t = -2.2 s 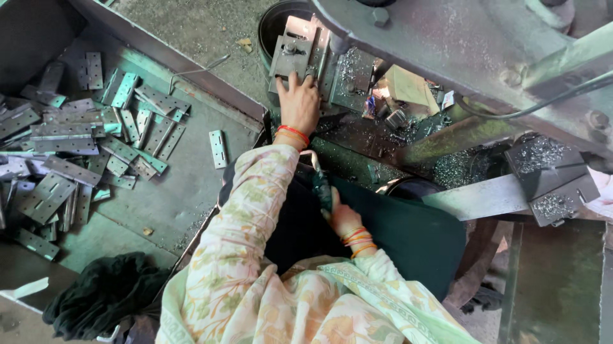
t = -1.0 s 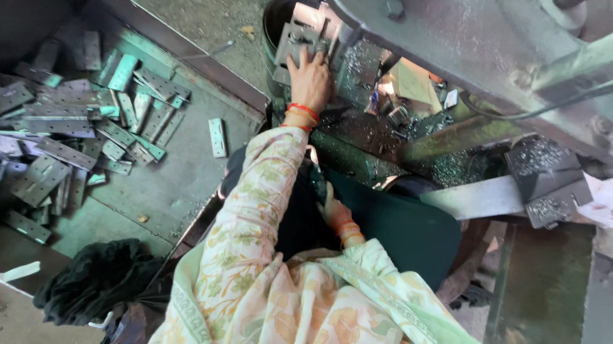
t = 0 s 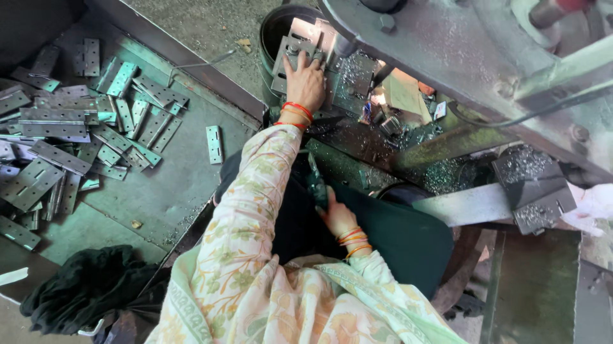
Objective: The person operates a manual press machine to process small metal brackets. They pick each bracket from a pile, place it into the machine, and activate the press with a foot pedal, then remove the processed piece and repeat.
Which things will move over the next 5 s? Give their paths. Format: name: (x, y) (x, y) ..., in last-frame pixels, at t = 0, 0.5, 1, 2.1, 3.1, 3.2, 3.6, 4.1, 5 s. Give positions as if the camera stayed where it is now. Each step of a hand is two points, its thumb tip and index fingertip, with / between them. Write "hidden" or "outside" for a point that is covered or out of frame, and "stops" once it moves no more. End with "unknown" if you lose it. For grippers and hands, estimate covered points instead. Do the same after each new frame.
press lever with dark grip: (319, 190) (321, 181) (319, 183) (318, 174) (309, 199) (309, 191) (309, 193) (311, 184) (309, 196)
perforated steel hinge: (320, 51) (324, 80) (317, 97) (318, 91) (315, 88) (314, 79) (318, 76) (316, 69) (320, 66)
left hand: (320, 79)/(319, 71) (319, 102)/(315, 96) (314, 125)/(308, 108) (304, 79)/(298, 61) (311, 104)/(308, 88) (309, 103)/(308, 88) (312, 91)/(313, 79) (309, 84)/(310, 74) (321, 87)/(317, 72)
right hand: (317, 209)/(331, 187) (322, 200)/(334, 179) (318, 200)/(331, 178) (327, 117)/(331, 98) (306, 217)/(321, 196) (306, 216)/(321, 194) (308, 210)/(322, 189) (313, 213)/(326, 188) (308, 216)/(322, 193)

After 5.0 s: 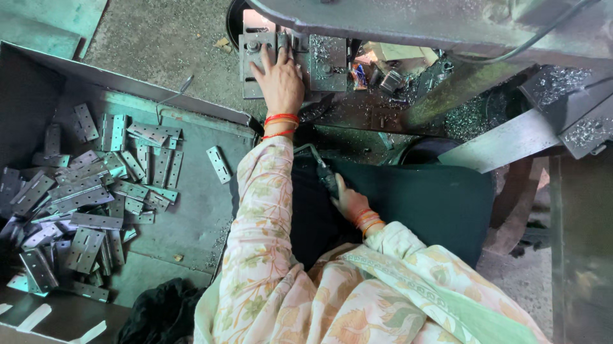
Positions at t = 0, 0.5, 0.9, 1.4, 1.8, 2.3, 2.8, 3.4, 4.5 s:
press lever with dark grip: (328, 180) (324, 173) (320, 177) (318, 180) (316, 173) (321, 170) (318, 171) (322, 171) (324, 182)
perforated steel hinge: (292, 46) (284, 35) (284, 35) (284, 35) (284, 35) (284, 35) (284, 35) hidden hidden
perforated steel hinge: (218, 164) (218, 164) (211, 159) (207, 158) (208, 156) (217, 147) (283, 75) (286, 61) (288, 61)
left hand: (299, 69)/(290, 54) (260, 96)/(257, 82) (220, 169)/(210, 161) (218, 171)/(207, 160) (214, 170)/(206, 159) (211, 152)/(198, 139) (289, 105)/(287, 86) (292, 84)/(291, 68) (293, 78)/(288, 67)
right hand: (333, 200)/(340, 173) (331, 190)/(338, 165) (325, 187)/(330, 162) (323, 187)/(329, 162) (324, 185)/(329, 160) (324, 183)/(331, 159) (324, 185)/(332, 158) (329, 186)/(335, 159) (327, 201)/(333, 177)

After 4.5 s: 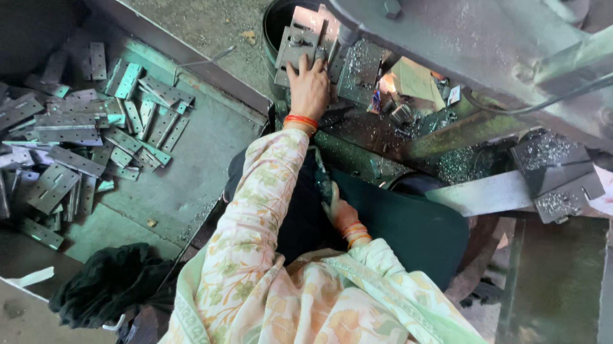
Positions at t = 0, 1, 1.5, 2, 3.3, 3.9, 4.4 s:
press lever with dark grip: (324, 185) (326, 172) (320, 180) (326, 172) (333, 169) stops
perforated steel hinge: (328, 61) (319, 35) (321, 32) (319, 60) (340, 103) (322, 75) (329, 79)
left hand: (324, 79)/(321, 68) (323, 68)/(320, 60) (325, 59)/(322, 53) (319, 91)/(312, 89) (328, 107)/(325, 93) (309, 81)/(306, 66) (302, 77)/(302, 60)
right hand: (319, 205)/(329, 184) (330, 195)/(342, 171) (323, 202)/(333, 181) (328, 188)/(338, 164) (348, 134)/(362, 113) (327, 98)/(336, 92) (326, 104)/(326, 95)

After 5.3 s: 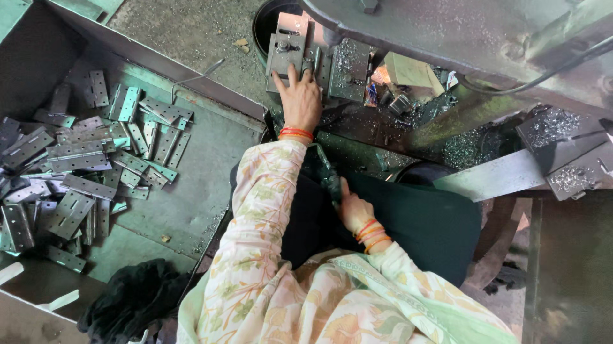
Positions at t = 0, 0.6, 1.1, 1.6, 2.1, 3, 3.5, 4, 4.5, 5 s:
press lever with dark grip: (331, 183) (330, 183) (333, 183) (330, 182) (327, 188) (334, 192) (317, 198) (312, 191) stops
perforated steel hinge: (317, 67) (314, 62) (314, 62) (313, 53) (311, 48) (314, 44) (303, 48) stops
perforated steel hinge: (162, 171) (162, 171) (162, 171) (162, 171) (162, 171) (162, 171) (163, 176) (164, 181) (162, 187) (174, 192)
perforated steel hinge: (154, 179) (154, 179) (154, 179) (154, 179) (154, 179) (154, 179) (157, 184) (159, 190) (162, 197) (165, 196)
left hand: (315, 90)/(312, 87) (314, 84)/(313, 75) (314, 82)/(312, 73) (313, 75)/(312, 72) (313, 77)/(310, 73) (316, 78)/(313, 72) (197, 153)/(183, 146) (169, 191)/(150, 182) (172, 201)/(153, 193) (176, 206)/(157, 193)
right hand: (334, 206)/(345, 180) (338, 206)/(346, 179) (339, 206)/(346, 179) (338, 205)/(346, 177) (331, 207)/(341, 187) (336, 208)/(346, 182) (330, 195)/(333, 170) (377, 241)/(345, 228) (374, 259)/(332, 273) (322, 202)/(312, 194)

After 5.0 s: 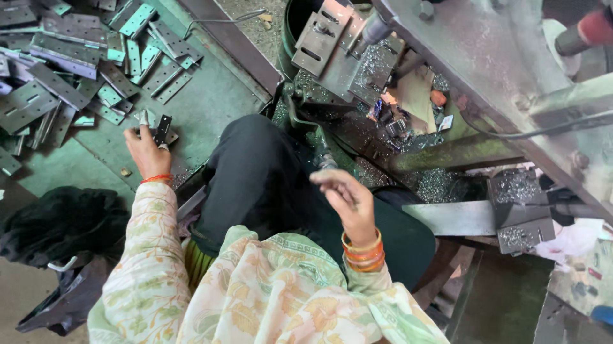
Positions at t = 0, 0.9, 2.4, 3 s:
press lever with dark grip: (327, 164) (320, 167) (311, 174) (320, 171)
perforated steel hinge: (162, 130) (347, 79) (347, 59) (355, 54)
left hand: (159, 145)/(145, 124) (333, 101)/(341, 83) (338, 78)/(337, 72) (345, 72)/(344, 69)
right hand: (334, 193)/(324, 183) (314, 183)/(322, 161) (304, 181)/(321, 164) (315, 180)/(330, 167)

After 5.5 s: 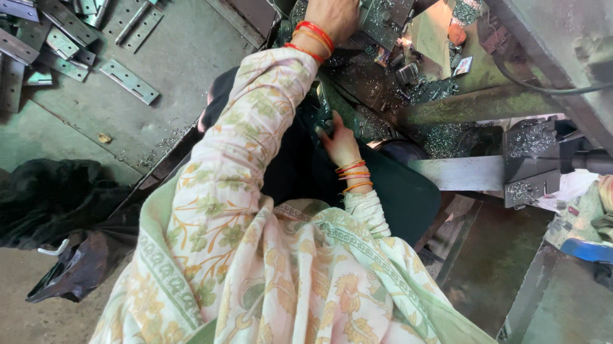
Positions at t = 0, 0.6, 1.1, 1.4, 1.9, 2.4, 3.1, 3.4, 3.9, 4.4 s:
press lever with dark grip: (324, 118) (324, 116) (333, 126) (333, 126) (330, 110) (310, 116) (307, 124) (316, 123) (309, 126) (311, 133)
perforated steel hinge: hidden (350, 7) (375, 39) (367, 16) outside outside outside outside outside outside
right hand: (320, 129)/(335, 110) (319, 126)/(333, 108) (376, 72)/(389, 55) (376, 42)/(387, 25) (329, 106)/(342, 82) (303, 134)/(322, 113) (301, 138)/(319, 116) (309, 136)/(327, 112) (303, 137)/(321, 114) (300, 138)/(318, 117)

